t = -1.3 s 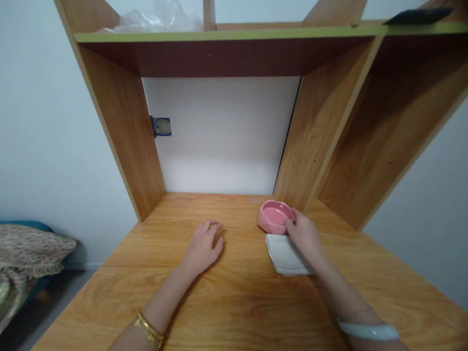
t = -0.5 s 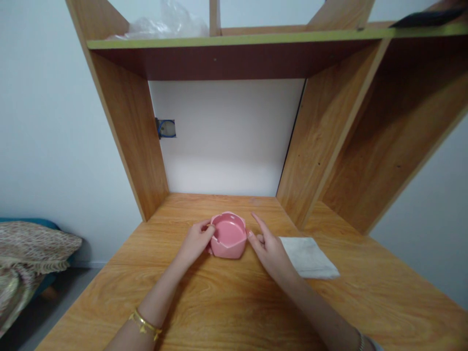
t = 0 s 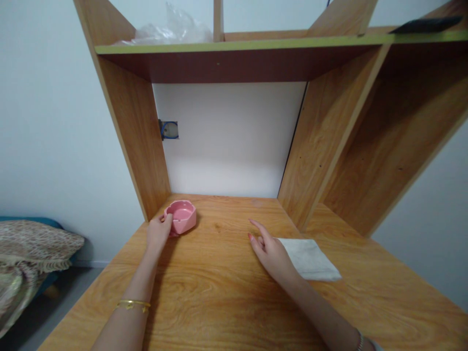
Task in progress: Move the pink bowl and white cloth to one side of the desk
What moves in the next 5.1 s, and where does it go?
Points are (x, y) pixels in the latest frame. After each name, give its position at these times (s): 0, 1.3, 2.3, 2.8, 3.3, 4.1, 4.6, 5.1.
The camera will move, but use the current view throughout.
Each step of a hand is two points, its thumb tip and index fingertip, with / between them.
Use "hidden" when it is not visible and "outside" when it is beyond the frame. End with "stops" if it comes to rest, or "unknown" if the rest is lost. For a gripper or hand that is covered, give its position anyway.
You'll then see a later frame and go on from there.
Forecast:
folded white cloth: (308, 259) (308, 259) (298, 258) (245, 258) (216, 254) (170, 247) stops
left hand: (172, 216)/(175, 218) (170, 218)/(174, 225) (211, 229)/(214, 231) (223, 245)/(218, 252) unknown
right hand: (253, 238)/(249, 223) (253, 239)/(248, 225) (311, 244)/(304, 242) (266, 241)/(258, 232) (256, 244)/(252, 225) (253, 252)/(248, 233) (253, 247)/(245, 234) (245, 252)/(244, 235)

